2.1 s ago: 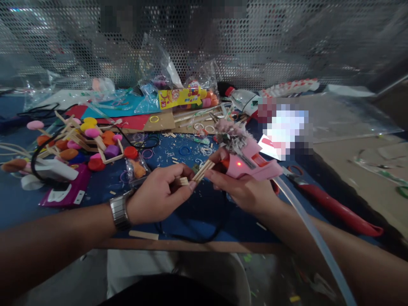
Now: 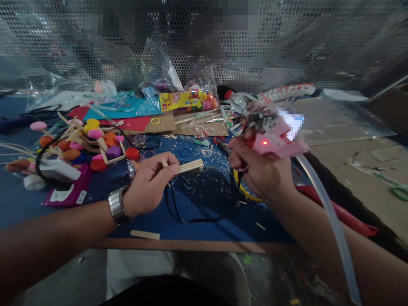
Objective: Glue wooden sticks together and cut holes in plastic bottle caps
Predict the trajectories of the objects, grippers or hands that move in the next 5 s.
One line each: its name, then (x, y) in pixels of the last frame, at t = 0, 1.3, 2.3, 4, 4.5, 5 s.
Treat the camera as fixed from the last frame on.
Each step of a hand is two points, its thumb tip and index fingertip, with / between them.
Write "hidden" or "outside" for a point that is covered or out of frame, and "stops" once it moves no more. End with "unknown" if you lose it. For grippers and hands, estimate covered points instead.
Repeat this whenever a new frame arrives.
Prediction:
pink hot glue gun: (271, 138) (284, 139) (248, 156) (242, 157) (234, 160) (232, 161)
panel of glued wooden sticks: (189, 167) (192, 174) (201, 175) (206, 167) (204, 172) (205, 175)
panel of glued wooden sticks: (165, 164) (169, 168) (171, 171) (189, 176) (194, 178) (195, 178)
left hand: (178, 162)/(175, 176) (180, 170)/(176, 179) (189, 171)/(184, 179) (193, 176)/(194, 188) (201, 179)/(199, 189) (203, 179)/(200, 189)
right hand: (230, 140)/(245, 141) (233, 143)/(254, 142) (210, 169)/(223, 169) (204, 175)/(220, 166) (199, 179)/(212, 175) (200, 180)/(211, 176)

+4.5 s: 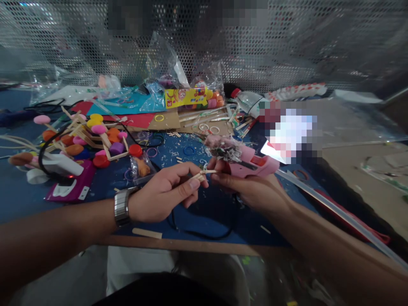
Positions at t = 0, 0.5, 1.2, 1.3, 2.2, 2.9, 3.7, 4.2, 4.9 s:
pink hot glue gun: (242, 160) (240, 161) (240, 163) (239, 164) (252, 152) (251, 152) (259, 147) (244, 156) (242, 159)
panel of glued wooden sticks: (210, 172) (210, 174) (210, 175) (210, 176) (219, 158) (218, 158) (227, 162) (222, 181) (216, 178)
left hand: (207, 179)/(203, 189) (210, 179)/(205, 189) (203, 182)/(206, 193) (202, 181)/(204, 194) (198, 168)/(196, 177) (204, 171)/(191, 166) (203, 174)/(193, 169) (201, 167)/(191, 166) (206, 170)/(194, 170)
right hand: (205, 179)/(218, 175) (205, 180)/(216, 175) (206, 181)/(217, 177) (206, 181)/(216, 179) (215, 167)/(222, 162) (217, 166)/(221, 158) (221, 160)/(231, 155) (215, 183)/(223, 173) (216, 181)/(217, 174)

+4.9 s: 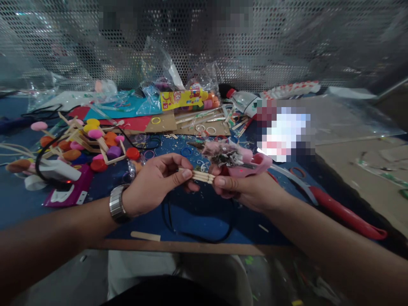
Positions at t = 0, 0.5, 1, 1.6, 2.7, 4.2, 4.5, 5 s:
pink hot glue gun: (236, 160) (246, 153) (241, 149) (238, 154) (233, 161) (231, 164) (232, 164) (244, 159)
panel of glued wooden sticks: (212, 179) (221, 171) (216, 159) (217, 162) (209, 185) (208, 188) (209, 187) (211, 184)
panel of glued wooden sticks: (200, 176) (188, 170) (182, 158) (182, 164) (191, 184) (194, 189) (195, 189) (182, 168)
left hand: (201, 172)/(190, 172) (198, 177)/(183, 167) (190, 163)/(189, 156) (191, 164)/(185, 166) (200, 186)/(198, 197) (198, 191)/(203, 206) (198, 189)/(203, 205) (183, 167)/(179, 184)
right hand: (211, 182)/(213, 175) (223, 171)/(220, 169) (220, 160)/(219, 158) (217, 165)/(218, 165) (212, 185)/(208, 176) (207, 188)/(205, 179) (206, 188)/(206, 180) (215, 187)/(223, 177)

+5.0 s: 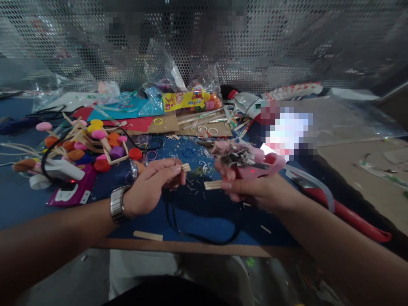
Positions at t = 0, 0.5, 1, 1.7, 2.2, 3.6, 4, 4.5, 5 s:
pink hot glue gun: (247, 160) (241, 174) (238, 173) (240, 172) (241, 173) (242, 175) stops
panel of glued wooden sticks: (214, 184) (214, 203) stops
right hand: (218, 187)/(226, 177) (218, 204)/(215, 191) (216, 204)/(208, 184) (216, 201)/(215, 189) (216, 202)/(210, 182) (215, 202)/(205, 180) (214, 202)/(206, 183) (214, 202)/(212, 190) (214, 202)/(212, 191)

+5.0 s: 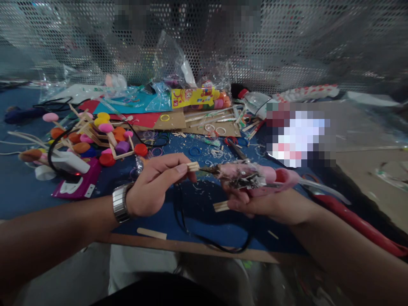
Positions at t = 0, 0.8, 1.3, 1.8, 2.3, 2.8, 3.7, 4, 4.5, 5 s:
pink hot glue gun: (256, 178) (255, 174) (262, 164) (253, 164) stops
panel of glued wooden sticks: (221, 207) (220, 202) (226, 184) (224, 194) stops
panel of glued wooden sticks: (193, 167) (188, 160) (203, 180) (211, 193) stops
left hand: (190, 164)/(195, 181) (186, 159)/(189, 177) (200, 174)/(194, 195) (209, 188)/(203, 208) stops
right hand: (222, 203)/(220, 191) (224, 201)/(214, 175) (231, 187)/(242, 181) (230, 193)/(236, 185) (230, 195)/(237, 185) (231, 194)/(240, 186) (229, 193)/(238, 185) (229, 195)/(236, 184) (228, 198)/(235, 185) (225, 198)/(236, 185)

